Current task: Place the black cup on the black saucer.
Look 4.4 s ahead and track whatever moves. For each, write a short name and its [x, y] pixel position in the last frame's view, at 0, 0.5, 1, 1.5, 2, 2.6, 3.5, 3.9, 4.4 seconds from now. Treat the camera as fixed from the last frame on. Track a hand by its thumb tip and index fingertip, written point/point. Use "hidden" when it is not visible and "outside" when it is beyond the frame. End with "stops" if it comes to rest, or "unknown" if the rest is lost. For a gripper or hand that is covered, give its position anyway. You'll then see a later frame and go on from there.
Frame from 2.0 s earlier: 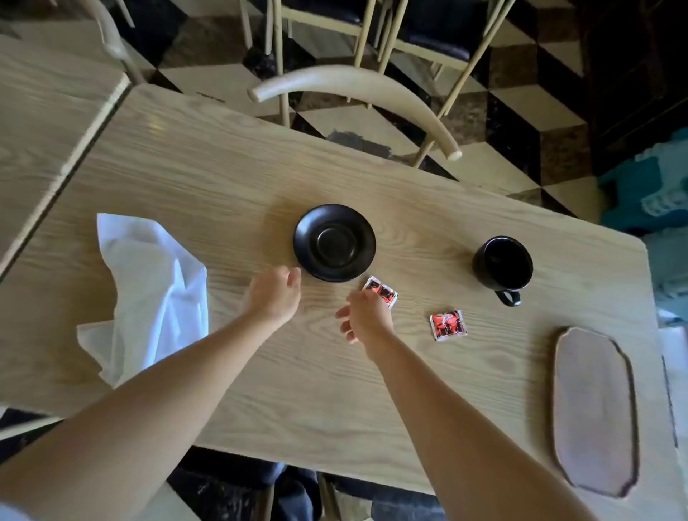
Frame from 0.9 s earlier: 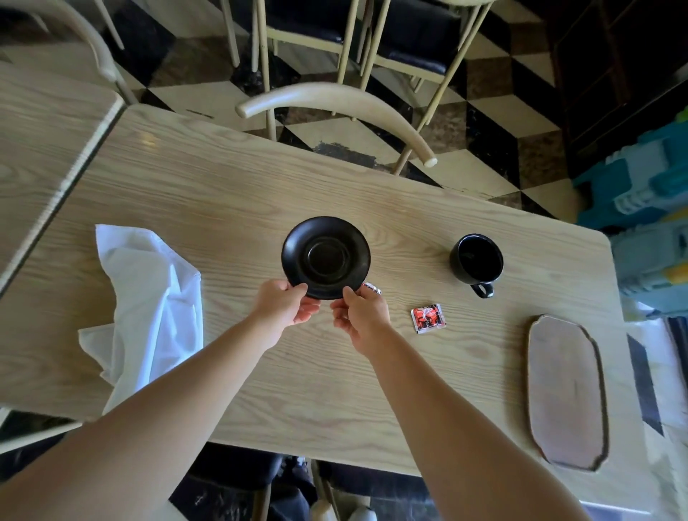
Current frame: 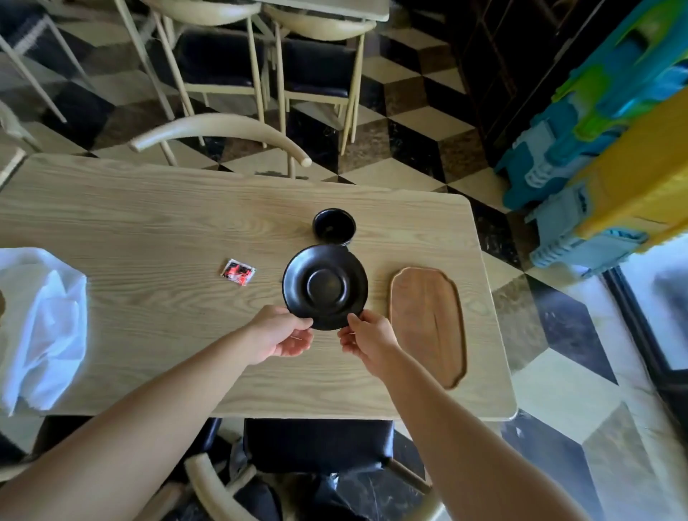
black saucer: [325, 287] [353, 316] [351, 327] [352, 324] stops
black cup: [334, 227] [334, 227] [334, 227] [334, 227] [334, 227] [334, 227] [334, 228] [335, 239] [347, 247]
left hand: [312, 324]/[309, 330] [342, 353]/[341, 348] [341, 359]/[338, 358] [342, 353]/[339, 353] [343, 350]/[338, 352] [334, 308]/[322, 312] [333, 253]/[318, 218] [335, 264]/[323, 230] [340, 275]/[330, 230]
right hand: [350, 317]/[344, 323] [376, 345]/[370, 351] [372, 354]/[368, 360] [372, 350]/[368, 358] [371, 349]/[367, 360] [383, 295]/[378, 314] [349, 247]/[351, 212] [335, 265]/[352, 233] [345, 275]/[367, 241]

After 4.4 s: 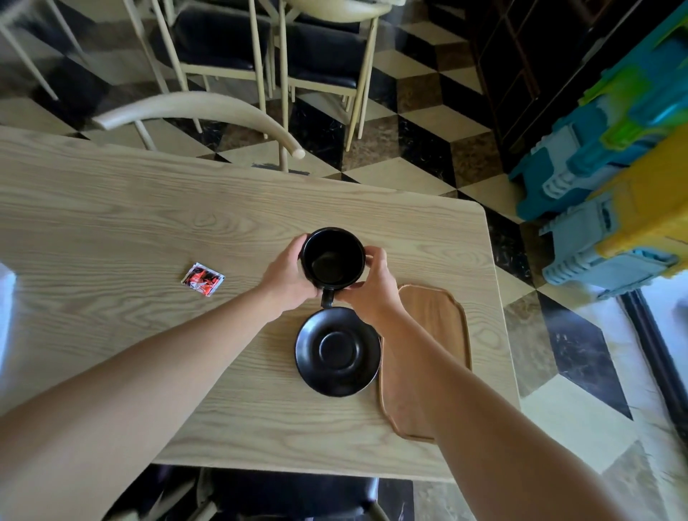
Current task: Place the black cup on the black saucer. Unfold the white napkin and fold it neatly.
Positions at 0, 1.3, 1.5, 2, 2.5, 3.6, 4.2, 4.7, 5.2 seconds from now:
black cup: [332, 259] [344, 345] [343, 351] [342, 346] [337, 349] [342, 351] stops
white cloth napkin: [5, 306] [5, 306] [5, 306] [5, 306] [5, 306] [5, 306] [5, 306] [5, 306] outside
left hand: [321, 293]/[314, 236] [332, 385]/[323, 318] [332, 391]/[322, 325] [332, 383]/[323, 322] [330, 385]/[321, 325] [273, 348]/[278, 322] [101, 323]/[113, 319] outside outside
right hand: [328, 294]/[359, 252] [345, 386]/[373, 335] [339, 390]/[368, 342] [342, 385]/[369, 337] [338, 388]/[364, 338] [381, 361]/[390, 324] [175, 310]/[174, 299] outside outside

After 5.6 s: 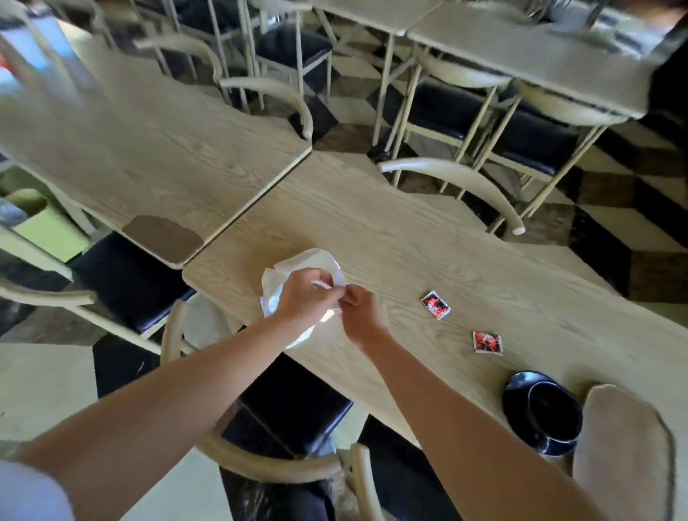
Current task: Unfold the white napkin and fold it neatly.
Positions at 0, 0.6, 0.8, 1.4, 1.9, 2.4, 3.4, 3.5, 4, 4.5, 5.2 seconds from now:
white cloth napkin: [296, 285] [403, 330] [418, 346] [402, 318] [425, 304] [389, 308] [351, 266] [348, 273] [350, 283] stops
left hand: [344, 295]/[339, 295] [441, 254]/[421, 252] [471, 284]/[437, 247] [386, 288]/[371, 302] [282, 242]/[276, 274] [254, 180]/[256, 182] [276, 193]/[280, 194] [274, 211]/[279, 212] [275, 297]/[281, 301] [265, 295]/[276, 298] [344, 274]/[343, 251]
right hand: [344, 302]/[335, 308] [462, 262]/[449, 274] [471, 254]/[481, 292] [549, 214]/[537, 239] [685, 204]/[656, 238] [612, 270]/[611, 277] [457, 245]/[447, 244] [453, 260]/[442, 258] [420, 335]/[413, 330] [417, 337]/[410, 331] [347, 276]/[356, 255]

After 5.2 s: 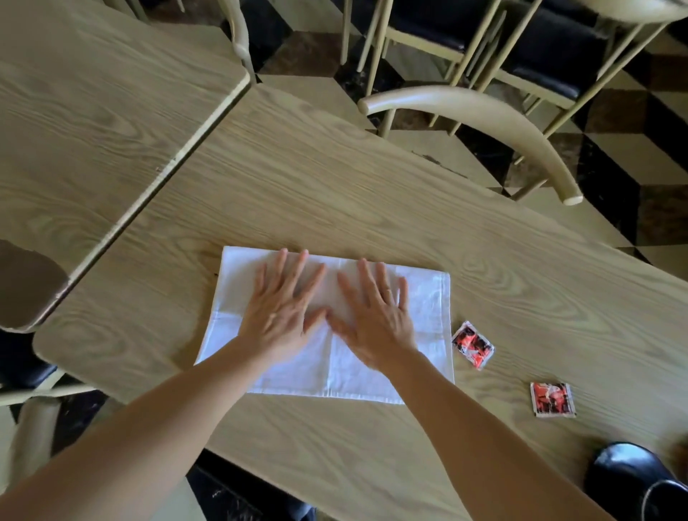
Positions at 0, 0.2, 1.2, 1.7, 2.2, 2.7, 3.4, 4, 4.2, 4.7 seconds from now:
white cloth napkin: [329, 324] [329, 324] [333, 325] [333, 325] [332, 325] [334, 331] [362, 332] [592, 383] outside hidden
left hand: [324, 310]/[319, 267] [321, 309]/[315, 263] [329, 355]/[315, 312] [339, 378]/[317, 361] [331, 378]/[327, 371] [331, 387]/[325, 376] [360, 404]/[326, 358] [484, 288]/[480, 262] unknown
right hand: [331, 314]/[342, 273] [356, 303]/[370, 265] [415, 292]/[441, 255] [369, 277]/[337, 261] [363, 255]/[332, 260] [349, 271]/[322, 254] [402, 273]/[378, 271] outside outside unknown

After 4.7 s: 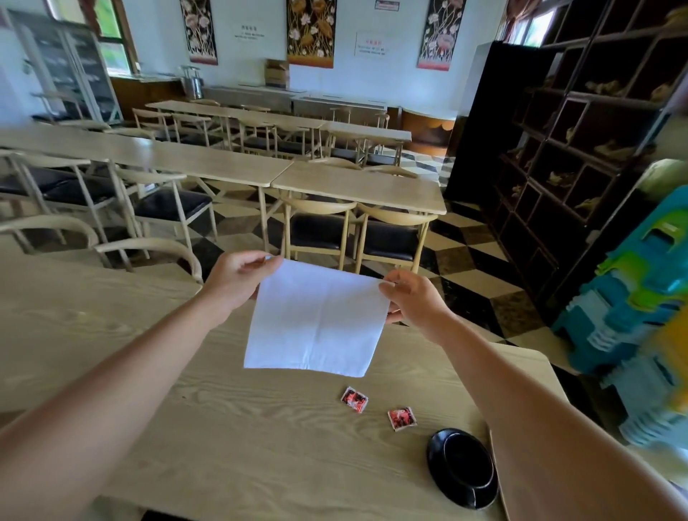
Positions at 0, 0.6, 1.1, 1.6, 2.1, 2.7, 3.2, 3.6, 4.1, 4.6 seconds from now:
white cloth napkin: [317, 318] [292, 413] [289, 351] [286, 461] [286, 466] [286, 464] [284, 468] [288, 472] [289, 472] [284, 475]
left hand: [281, 260]/[282, 263] [252, 397]/[252, 399] [250, 345]/[251, 341] [248, 460]/[246, 456] [243, 460]/[240, 470] [245, 458]/[234, 451] [272, 483]/[270, 442] [276, 476]/[272, 439] [278, 482]/[281, 444] [275, 485]/[268, 439]
right hand: [382, 285]/[380, 288] [338, 386]/[339, 389] [332, 342]/[333, 344] [328, 445]/[330, 444] [330, 441]/[328, 446] [327, 441]/[336, 435] [284, 464]/[291, 437] [299, 459]/[312, 435] [302, 459]/[319, 431] [290, 467]/[311, 434]

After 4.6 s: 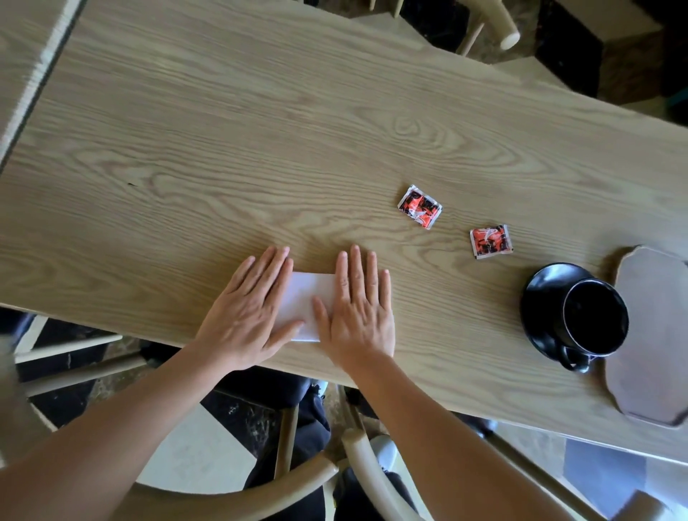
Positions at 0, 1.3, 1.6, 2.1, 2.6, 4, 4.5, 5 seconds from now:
white cloth napkin: [312, 306] [333, 345] [333, 338] [339, 326] [366, 307] [352, 307] [359, 311] [357, 313]
left hand: [300, 319]/[284, 259] [311, 336]/[296, 327] [321, 330]/[322, 274] [334, 286]/[346, 248] [342, 263]/[355, 254] [353, 323]/[351, 269] [358, 330]/[356, 267] [350, 297]/[317, 283]
right hand: [320, 298]/[349, 255] [350, 363]/[364, 372] [359, 346]/[371, 339] [383, 276]/[383, 269] [417, 275]/[414, 267] [354, 313]/[375, 273] [362, 310]/[386, 269] [368, 319]/[376, 320]

